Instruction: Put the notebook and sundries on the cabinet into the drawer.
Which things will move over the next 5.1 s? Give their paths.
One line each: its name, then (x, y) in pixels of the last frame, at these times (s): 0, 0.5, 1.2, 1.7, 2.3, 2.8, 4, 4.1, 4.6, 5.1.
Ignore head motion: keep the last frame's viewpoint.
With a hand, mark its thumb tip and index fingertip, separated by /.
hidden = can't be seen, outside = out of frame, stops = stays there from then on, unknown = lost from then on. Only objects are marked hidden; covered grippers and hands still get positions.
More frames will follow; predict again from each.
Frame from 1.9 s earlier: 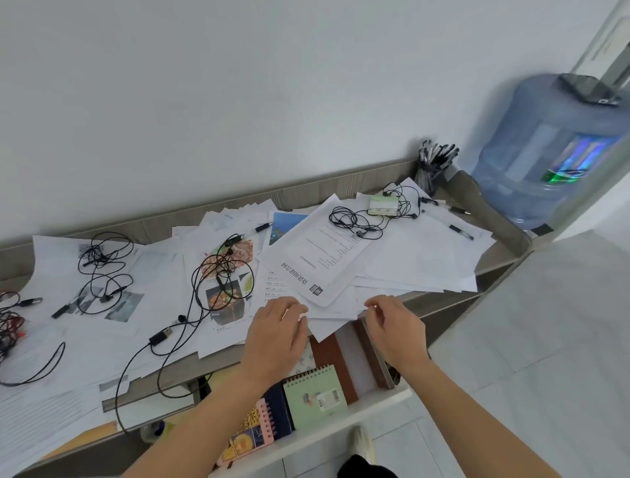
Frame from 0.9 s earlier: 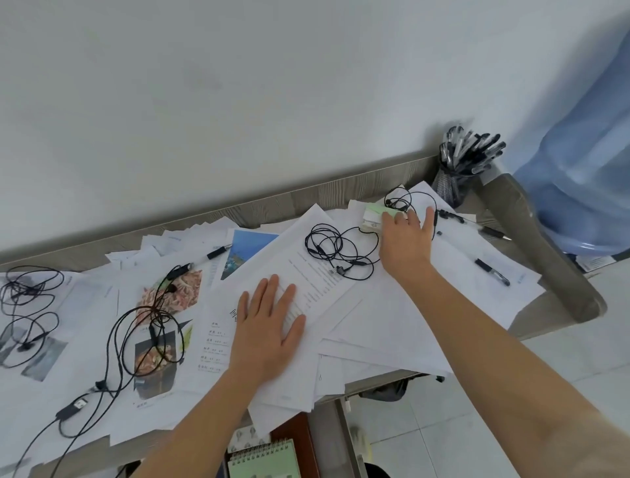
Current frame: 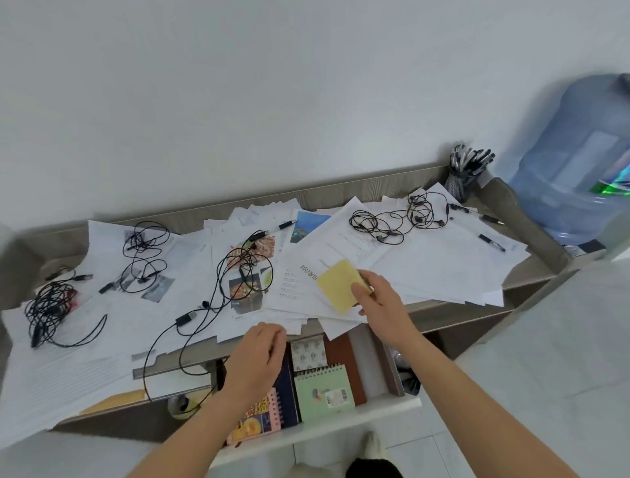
yellow and green sticky note pad: (342, 285) (310, 402) stops
black USB cable: (239, 276) (239, 276) (239, 276) (239, 276) (255, 264) (224, 217) (272, 333) (276, 338) (288, 335) (281, 318)
black wired earphones: (375, 226) (375, 226) (375, 226) (375, 226) (343, 236) (330, 202) (343, 277) (350, 275) (369, 272) (369, 272)
black wired earphones: (423, 209) (423, 209) (423, 209) (423, 209) (423, 209) (423, 209) (423, 209) (423, 209) (423, 209) (362, 203)
left hand: (283, 332)/(286, 332) (248, 431)/(247, 448) (271, 342)/(272, 347) (269, 284)/(236, 265) (272, 274)/(237, 268) (219, 228)/(222, 231) (284, 324)/(271, 346) (287, 335)/(274, 356) (298, 333)/(290, 348) (293, 312)/(289, 327)
right hand: (355, 284)/(350, 272) (330, 399)/(311, 370) (334, 315)/(331, 312) (359, 260)/(360, 246) (350, 242)/(349, 232) (343, 205)/(334, 198) (348, 295)/(342, 274) (361, 291)/(350, 274) (377, 220)/(413, 222) (374, 203)/(370, 203)

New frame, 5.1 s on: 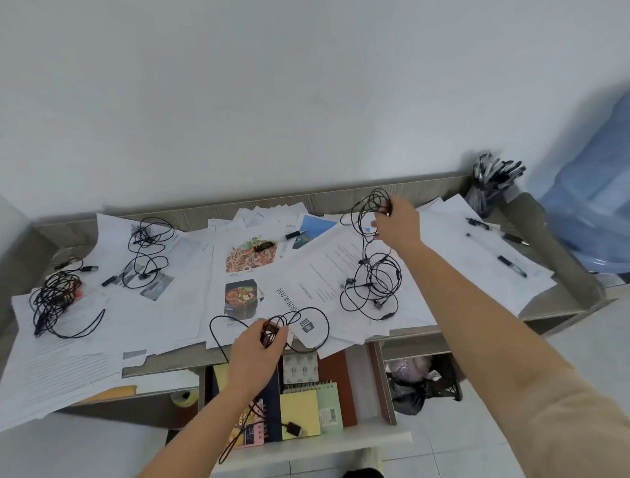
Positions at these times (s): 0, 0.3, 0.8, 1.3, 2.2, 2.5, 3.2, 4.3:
black USB cable: (272, 330) (272, 313) (261, 345) (251, 394) (251, 432) (248, 421) (248, 427) (246, 429)
black wired earphones: (372, 212) (399, 98) (320, 313) (333, 366) (337, 403) stops
left hand: (285, 325)/(280, 339) (282, 311)/(276, 330) (267, 351)/(252, 370) (258, 395)/(247, 405) (255, 401)/(260, 378) (210, 378)/(205, 386) (232, 451)/(230, 449) (219, 447)/(226, 440)
right hand: (383, 215)/(379, 214) (414, 107)/(422, 102) (331, 313)/(334, 312) (333, 362)/(348, 350) (311, 390)/(308, 384) (314, 387)/(315, 377) (302, 386)/(296, 386) outside/(240, 389)

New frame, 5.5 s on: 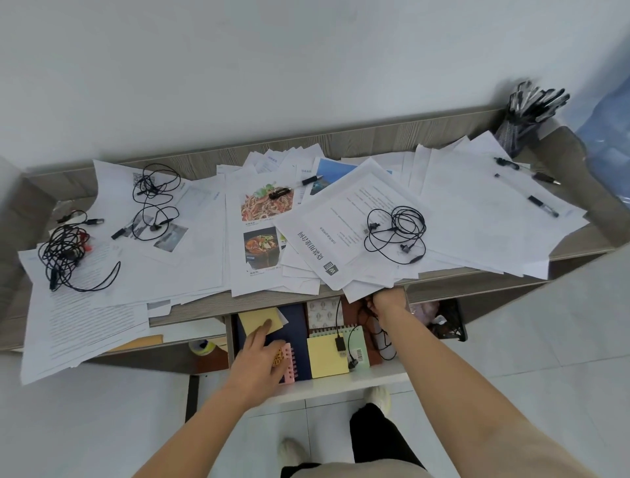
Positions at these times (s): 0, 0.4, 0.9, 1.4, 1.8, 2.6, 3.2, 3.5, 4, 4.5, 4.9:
black USB cable: (370, 320) (374, 320) (368, 314) (381, 332) stops
black wired earphones: (396, 233) (396, 233) (396, 233) (396, 233) (394, 222) (279, 268) (280, 347) (299, 335) (294, 336) stops
tangled black cable bundle: (64, 251) (64, 251) (64, 251) (64, 251) (64, 251) (64, 251) (64, 251) (64, 251) (64, 251) (64, 251) (71, 239)
left hand: (288, 355)/(287, 336) (287, 352)/(286, 336) (289, 343)/(287, 326) (284, 330)/(281, 328) (269, 305)/(254, 281) (213, 325)/(204, 304) (209, 350)/(234, 356) (216, 342)/(230, 350) (139, 301)/(164, 304) (77, 259)/(37, 246) (78, 247)/(67, 247)
right hand: (375, 295)/(373, 291) (352, 294)/(360, 290) (377, 340)/(396, 324) (364, 283)/(386, 302) (366, 234)/(397, 215) (279, 279)/(277, 268) (312, 338)/(305, 330) (334, 334)/(319, 318) (249, 253)/(244, 242) (152, 222)/(154, 194) (139, 231)/(148, 199)

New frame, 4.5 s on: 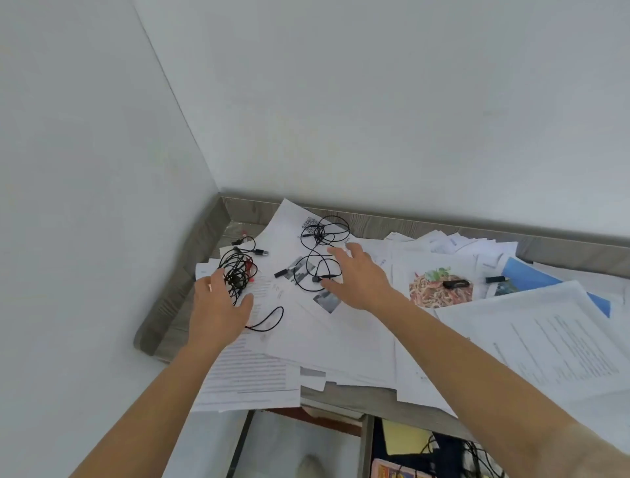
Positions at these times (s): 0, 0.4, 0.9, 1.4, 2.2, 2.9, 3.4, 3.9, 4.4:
black wired earphones: (321, 250) (318, 239) (319, 217) (449, 243) outside outside outside outside outside
tangled black cable bundle: (237, 270) (238, 264) (220, 219) (293, 207) (618, 476) (442, 473) (452, 469) (446, 469) (452, 475)
left hand: (251, 295)/(222, 270) (244, 275)/(232, 269) (221, 222)/(217, 211) (311, 207)/(304, 208) outside outside/(428, 441) outside/(442, 477) outside outside
right hand: (324, 279)/(330, 248) (299, 276)/(310, 244) (319, 206)/(319, 202) (461, 228)/(458, 223) outside outside outside outside outside

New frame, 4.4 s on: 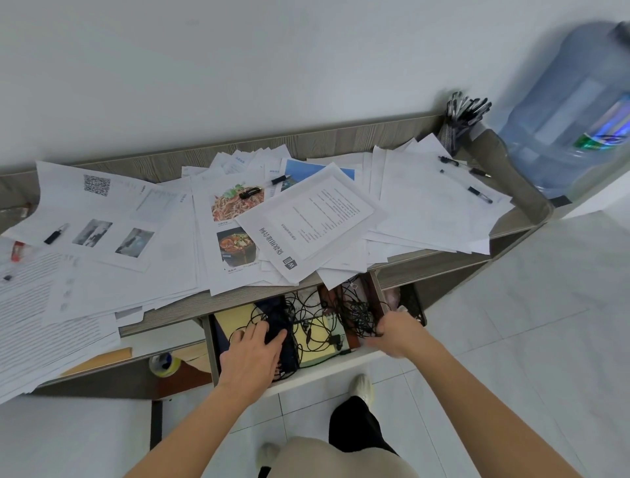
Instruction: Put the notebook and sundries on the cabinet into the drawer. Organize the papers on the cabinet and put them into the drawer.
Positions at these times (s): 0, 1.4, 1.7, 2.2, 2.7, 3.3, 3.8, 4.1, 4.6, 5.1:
tangled black cable bundle: (277, 327) (300, 322) (300, 323) (293, 326) (287, 327) hidden hidden hidden hidden hidden
wooden drawer with white front: (317, 372) (317, 372) (317, 372) (317, 372) (317, 372) (304, 330) (295, 301) (293, 300) (296, 296) hidden
left hand: (276, 349)/(276, 341) (283, 346)/(292, 302) (306, 335)/(292, 296) (280, 328)/(271, 309) (289, 387)/(274, 383) (274, 339)/(258, 302) (262, 312)/(251, 277) (270, 309)/(254, 276) (215, 270)/(205, 270) (37, 276)/(9, 271)
right hand: (365, 338)/(386, 346) (358, 318)/(365, 310) (354, 319)/(353, 302) (350, 323)/(359, 306) (347, 368)/(351, 353) (334, 318)/(350, 275) (330, 305)/(332, 253) (314, 293)/(327, 245) (277, 222)/(276, 215) (151, 219)/(147, 212)

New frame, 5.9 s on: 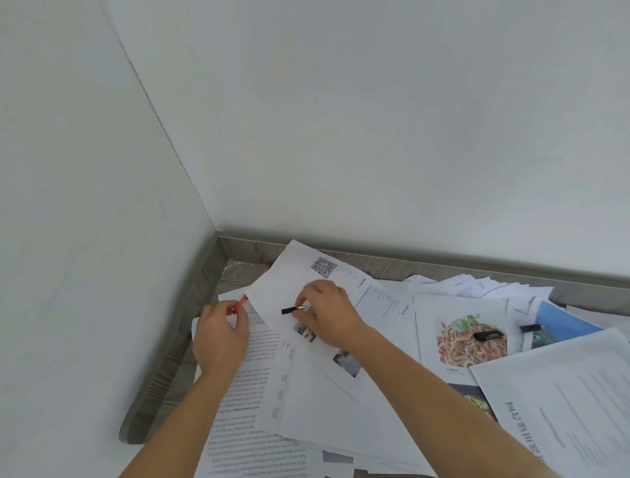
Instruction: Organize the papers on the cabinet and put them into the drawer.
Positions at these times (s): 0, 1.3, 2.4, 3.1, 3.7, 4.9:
red-capped pen: (237, 306) outside outside outside stops
clear pen with black cap: (295, 309) outside outside hidden hidden hidden
left hand: (242, 308)/(239, 307) outside outside outside outside outside
right hand: (296, 310)/(298, 302) outside outside outside outside outside

